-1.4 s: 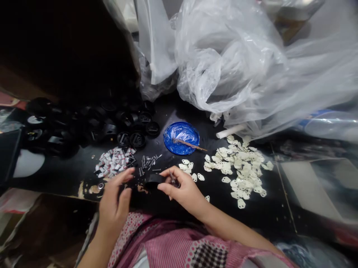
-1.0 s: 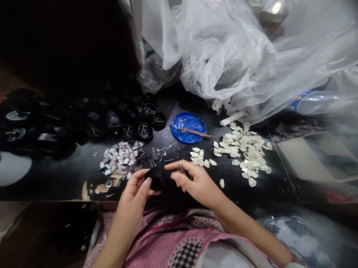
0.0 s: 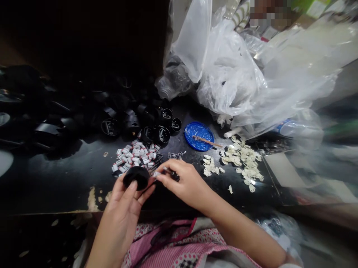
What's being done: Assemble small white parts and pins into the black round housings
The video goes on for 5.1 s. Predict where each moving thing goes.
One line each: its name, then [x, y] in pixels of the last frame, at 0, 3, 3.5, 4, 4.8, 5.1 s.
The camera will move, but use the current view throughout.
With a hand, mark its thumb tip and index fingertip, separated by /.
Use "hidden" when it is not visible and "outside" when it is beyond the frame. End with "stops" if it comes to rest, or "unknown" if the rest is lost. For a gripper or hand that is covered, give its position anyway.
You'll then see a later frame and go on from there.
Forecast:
black round housing: [136, 178] hidden hidden [167, 168] [170, 180] [166, 195]
small dark-handled screwdriver: [171, 173] [206, 139] [208, 144] [219, 142] [203, 177] [194, 183]
small white part with red band: [156, 174] [202, 141] [201, 145] [205, 146] [182, 174] [178, 193]
right hand: [156, 175]/[156, 173] [205, 141]/[206, 142] [205, 143]/[206, 144] [211, 144]/[211, 149] [185, 187]/[180, 173] [178, 193]/[179, 193]

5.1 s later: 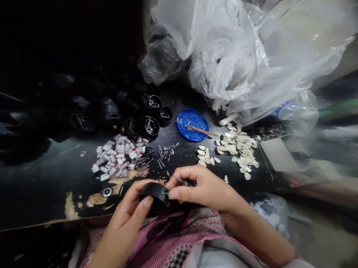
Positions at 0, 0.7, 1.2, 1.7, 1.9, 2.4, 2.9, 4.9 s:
black round housing: [154, 197] [124, 176] [138, 174] [144, 179] [147, 181] [151, 189] [144, 183] [147, 177]
small dark-handled screwdriver: [185, 182] [160, 154] [171, 170] [180, 175] [182, 176] [183, 174] [174, 180] [177, 152]
thin dark pin: hidden hidden [149, 164] [158, 173] [158, 173] [163, 184] hidden hidden
left hand: [151, 192]/[154, 185] [123, 176]/[122, 165] [136, 173]/[135, 162] [144, 174]/[146, 172] [147, 176]/[147, 168] [149, 184]/[152, 175] [140, 175]/[143, 171] [145, 177]/[142, 164]
right hand: [166, 196]/[168, 195] [156, 155]/[160, 153] [156, 173]/[151, 165] [162, 176]/[159, 173] [162, 176]/[160, 175] [161, 193]/[166, 184] [168, 187]/[159, 173] [176, 151]/[177, 155]

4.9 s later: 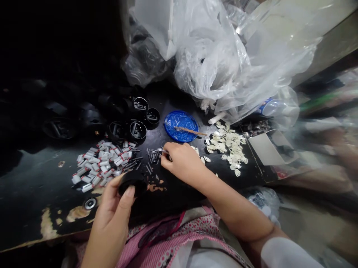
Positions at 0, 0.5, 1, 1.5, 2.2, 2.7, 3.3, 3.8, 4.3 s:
black round housing: [133, 185] [134, 180] [146, 175] [149, 178] [146, 172] [135, 172] [144, 180] [141, 187] hidden
small dark-handled screwdriver: [166, 156] [165, 174] [161, 181] [156, 182] [177, 173] [159, 187] [158, 195] [154, 202] [136, 202]
small metal pin: hidden [150, 174] [147, 175] [146, 173] [144, 171] [134, 171] hidden hidden hidden
flat white teardrop plate: hidden hidden hidden hidden [162, 175] [149, 180] [148, 181] [144, 186] hidden
left hand: [130, 185]/[128, 171] [132, 179]/[132, 170] [147, 184]/[141, 173] [148, 186]/[142, 174] [140, 177]/[144, 167] [132, 178]/[131, 175] [147, 184]/[139, 178] [141, 185]/[138, 178] unknown
right hand: [165, 155]/[166, 158] [153, 177]/[153, 177] [155, 176]/[152, 180] [156, 180]/[157, 182] [165, 172]/[168, 177] [156, 183]/[152, 185] [155, 186]/[151, 188] [145, 200]/[145, 201] [120, 208]/[120, 215]

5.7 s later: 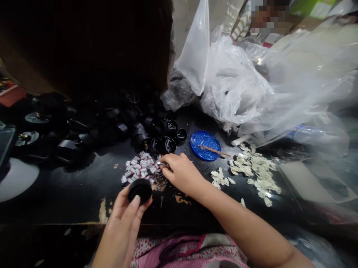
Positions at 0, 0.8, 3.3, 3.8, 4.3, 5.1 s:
black round housing: [140, 191] [146, 186] hidden [181, 182] [179, 187] [175, 214]
small dark-handled screwdriver: [164, 165] [171, 168] [224, 152] [218, 171] [214, 179] [202, 195]
small white part with red band: hidden hidden [215, 154] [197, 171] [193, 179] hidden
left hand: [138, 193]/[136, 182] [145, 186]/[142, 173] unknown
right hand: [163, 167]/[159, 165] [170, 171]/[170, 167] [217, 152]/[219, 154] [202, 170]/[203, 172] [196, 181]/[198, 181] [185, 199]/[184, 203]

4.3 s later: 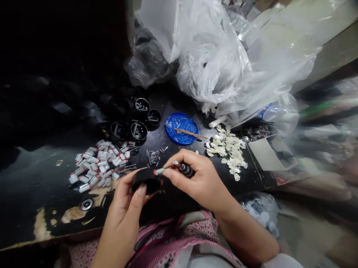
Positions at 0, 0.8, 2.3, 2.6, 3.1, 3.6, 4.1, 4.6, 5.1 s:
black round housing: [146, 182] [141, 212] [132, 193] [131, 198] [133, 198] [118, 196] [117, 226] [131, 188] [132, 182]
small dark-handled screwdriver: [184, 168] [171, 188] [162, 183] [163, 194] [153, 206] [152, 193] [163, 208] [160, 163] [165, 177]
left hand: [144, 185]/[142, 171] [134, 207]/[137, 195] [128, 190]/[130, 177] [128, 190]/[132, 181] [132, 191]/[133, 182] [114, 190]/[116, 181] [116, 211]/[118, 200] [131, 185]/[130, 175] [134, 180]/[135, 173]
right hand: [163, 173]/[165, 172] [149, 197]/[150, 200] [141, 189]/[142, 185] [141, 200]/[145, 198] [148, 198]/[144, 200] [148, 203]/[136, 190] [152, 222]/[147, 223] [159, 164]/[160, 165] [154, 177]/[151, 178]

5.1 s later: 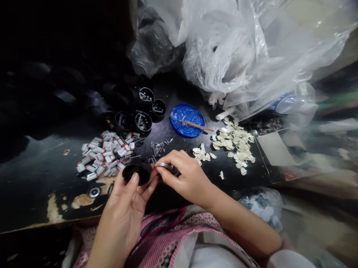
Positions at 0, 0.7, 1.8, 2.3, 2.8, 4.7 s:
black round housing: [136, 172] [138, 174] [150, 169] [147, 167] [143, 165] hidden
small dark-handled screwdriver: [170, 168] [176, 164] [162, 172] [171, 176] [184, 166] [149, 185]
small metal pin: [153, 166] [156, 168] hidden hidden [142, 164] hidden
left hand: [139, 170]/[140, 163] [139, 173]/[140, 163] [154, 179]/[148, 167] unknown
right hand: [158, 168]/[156, 169] [159, 170]/[160, 168] [159, 169]/[160, 173] [169, 172]/[165, 169] [173, 166]/[175, 164] [136, 190]/[128, 195]

